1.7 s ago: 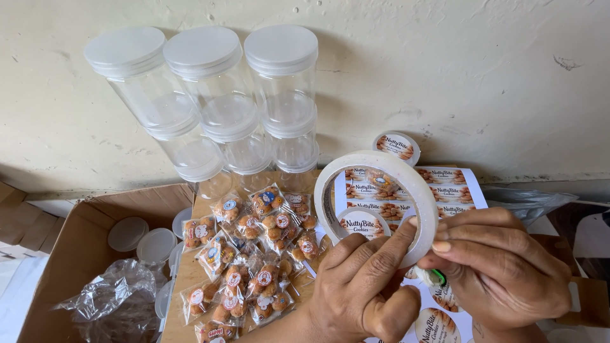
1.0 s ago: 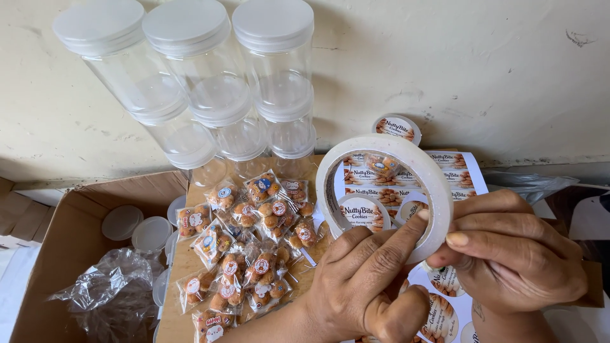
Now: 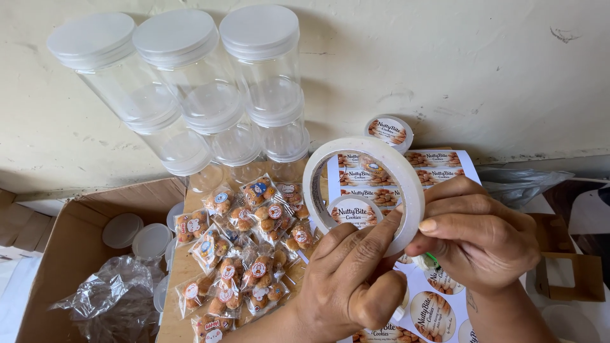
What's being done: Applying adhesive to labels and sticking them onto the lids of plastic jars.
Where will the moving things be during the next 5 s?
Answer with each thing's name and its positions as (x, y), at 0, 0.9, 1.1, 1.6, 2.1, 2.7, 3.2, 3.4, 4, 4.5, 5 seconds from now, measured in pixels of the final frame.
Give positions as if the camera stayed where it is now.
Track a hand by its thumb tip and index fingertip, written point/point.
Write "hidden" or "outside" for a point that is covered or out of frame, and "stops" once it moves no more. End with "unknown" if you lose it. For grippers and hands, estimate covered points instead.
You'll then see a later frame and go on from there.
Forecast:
roll of white tape: (363, 197) (357, 195) (346, 195) (358, 196) (355, 220) (354, 219) (358, 239) (360, 239) (355, 237) (373, 281) (413, 325)
left hand: (385, 257)/(382, 284) (391, 256)/(389, 250) (387, 249)/(389, 250) (387, 252)/(392, 244) (384, 251)/(387, 217) (387, 248)/(377, 210) (403, 260)/(387, 213) (396, 253)/(391, 225) (378, 235)/(381, 223) (363, 290)/(362, 271) (376, 307)/(376, 297)
right hand: (404, 239)/(430, 225) (408, 227)/(417, 212) (408, 213)/(412, 205) (414, 221)/(421, 224) (398, 249)/(412, 251) (392, 226)/(392, 203) (394, 212)/(396, 219) (397, 222)/(401, 218) (398, 258)/(414, 200) (358, 336)/(367, 324) outside

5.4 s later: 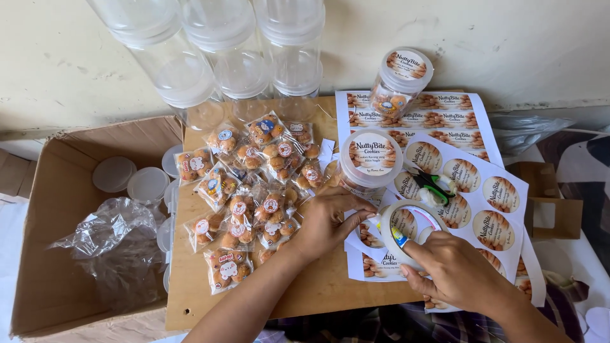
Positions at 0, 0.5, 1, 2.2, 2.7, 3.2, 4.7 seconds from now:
roll of white tape: (413, 234) (413, 220) (440, 180) (436, 158) (432, 156) (433, 160) (427, 194)
left hand: (372, 214)/(376, 209) (367, 202)/(365, 199) (365, 193)/(361, 194) (367, 188)/(368, 188) (361, 188)/(358, 186) (335, 173)/(326, 171) (375, 209)/(360, 179)
right hand: (403, 270)/(406, 257) (398, 253)/(408, 243) (412, 206)/(423, 183) (399, 186)/(393, 149) (397, 187)/(386, 153) (392, 188)/(385, 157) (408, 220)/(395, 188)

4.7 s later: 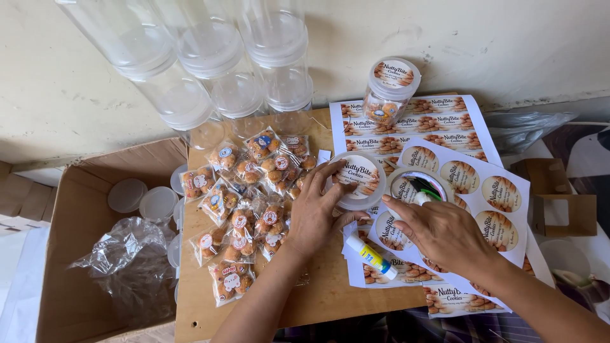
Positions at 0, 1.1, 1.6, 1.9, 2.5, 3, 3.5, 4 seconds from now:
roll of white tape: (418, 197) (416, 176) (404, 200) (401, 206) (412, 169) (405, 176) (404, 151) (403, 157)
labelled plastic cookie jar: (356, 182) (355, 177) (352, 174) (350, 172) (348, 172) (347, 170) (347, 168) (344, 172)
left hand: (368, 215)/(351, 187) (360, 207)/(354, 186) (364, 203)/(364, 183) (354, 199)/(358, 182) (355, 200)/(356, 187) (353, 196)/(355, 182) (354, 193)/(358, 179) (363, 202)/(351, 185)
right hand: (402, 224)/(387, 194) (382, 201)/(371, 169) (379, 226)/(369, 193) (390, 248)/(383, 225) (396, 203)/(389, 169) (388, 188)/(370, 156) (382, 183)/(372, 148) (377, 192)/(368, 152)

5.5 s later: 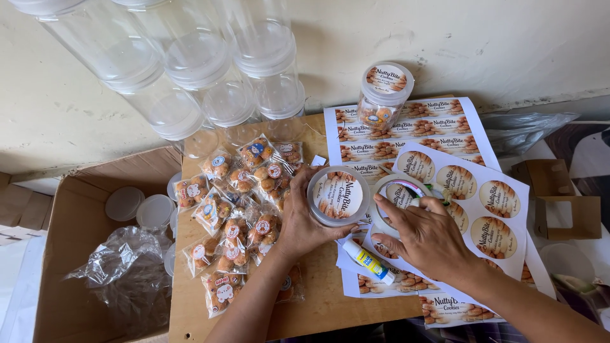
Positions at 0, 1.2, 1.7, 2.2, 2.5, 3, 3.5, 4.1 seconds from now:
roll of white tape: (402, 204) (401, 172) (414, 198) (409, 207) (402, 211) (409, 186) (397, 166) (402, 198)
left hand: (354, 227)/(310, 167) (357, 235)/(316, 172) (348, 231)/(336, 201) (366, 230)/(344, 209) (362, 223)/(348, 207) (357, 220)/(344, 202) (356, 221)/(344, 202) (341, 219)/(331, 187)
right hand: (377, 238)/(373, 197) (375, 214)/(364, 176) (371, 229)/(374, 190) (366, 231)/(371, 191) (383, 240)/(379, 196) (396, 229)/(386, 182) (376, 203)/(367, 164) (373, 222)/(365, 188)

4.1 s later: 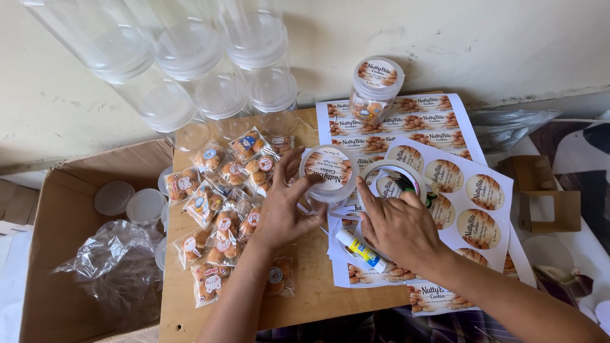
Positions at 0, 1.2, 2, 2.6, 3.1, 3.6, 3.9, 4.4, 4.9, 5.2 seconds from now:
roll of white tape: (393, 190) (393, 197) (400, 156) (392, 170) (398, 196) (367, 219) (362, 221) (369, 219) (355, 225) (349, 235)
labelled plastic cookie jar: (327, 177) (329, 178) (331, 178) (335, 180) (338, 179) (337, 161) stops
yellow and blue glue stick: (361, 251) (361, 251) (361, 251) (361, 251) (361, 251) (361, 251) (358, 299) (346, 265) (336, 235) (330, 219)
left hand: (333, 210)/(324, 179) (340, 209)/(320, 176) (343, 209)/(322, 175) (341, 213)/(323, 176) (347, 209)/(324, 166) (329, 196)/(319, 193) (366, 320)/(354, 270) (349, 245)/(344, 240) (346, 219)/(329, 217) (351, 224)/(338, 207)
right hand: (364, 214)/(357, 180) (389, 234)/(395, 219) (388, 184)/(398, 175) (373, 183)/(365, 161) (371, 209)/(365, 183) (366, 233)/(365, 198) (365, 236)/(362, 204) (372, 233)/(374, 220) (357, 248)/(361, 241) (377, 267)/(364, 252)

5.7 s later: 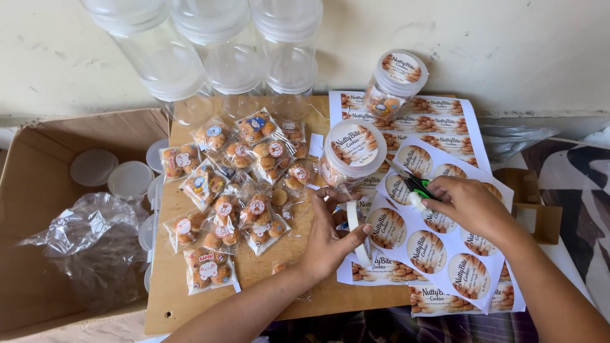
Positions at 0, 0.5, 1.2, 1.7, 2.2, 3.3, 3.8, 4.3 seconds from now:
roll of white tape: (358, 233) (360, 224) (354, 233) (356, 234) (356, 236) outside (250, 334) (314, 272)
green and black scissors: (416, 185) (441, 181) (403, 207) (387, 200) (440, 204) (401, 228) (399, 234) (399, 234)
yellow and blue glue stick: hidden hidden (319, 196) (321, 196) (322, 195) (343, 213) stops
left hand: (368, 226)/(343, 202) (375, 232)/(340, 195) (329, 210)/(324, 189) (336, 202)/(325, 185) (340, 204)/(328, 184) outside outside (291, 240)/(279, 217)
right hand: (426, 205)/(429, 191) (448, 202)/(444, 190) (427, 220)/(419, 210) (407, 211)/(418, 206) (442, 223)/(444, 210) (398, 229)/(421, 220) (377, 184)/(375, 164) (351, 196)/(344, 189)

